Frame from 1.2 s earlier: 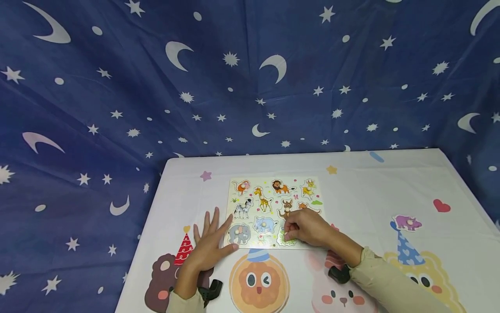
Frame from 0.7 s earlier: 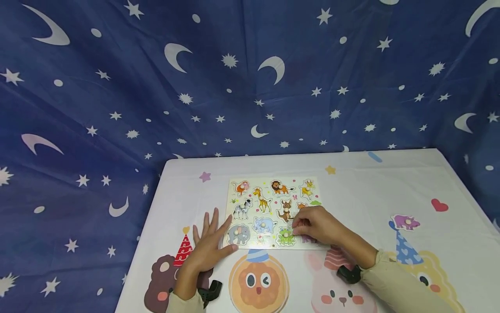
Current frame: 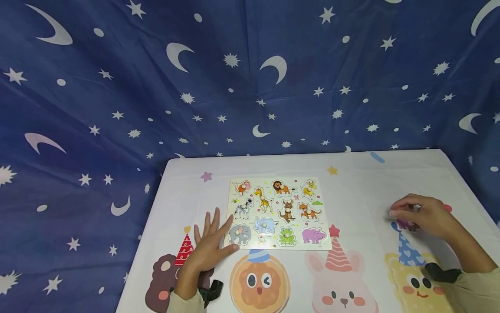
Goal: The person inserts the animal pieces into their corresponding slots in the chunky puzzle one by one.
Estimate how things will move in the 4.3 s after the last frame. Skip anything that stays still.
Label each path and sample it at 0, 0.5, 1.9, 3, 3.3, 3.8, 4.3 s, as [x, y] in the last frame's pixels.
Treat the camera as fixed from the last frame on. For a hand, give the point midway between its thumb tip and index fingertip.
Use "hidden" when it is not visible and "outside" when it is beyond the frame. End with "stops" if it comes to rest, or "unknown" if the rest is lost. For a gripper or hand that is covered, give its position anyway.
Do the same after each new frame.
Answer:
purple hippo puzzle piece: [406, 223] [407, 223] [376, 217] [314, 234] stops
right hand: [388, 211] [405, 221] [375, 217] [313, 236] stops

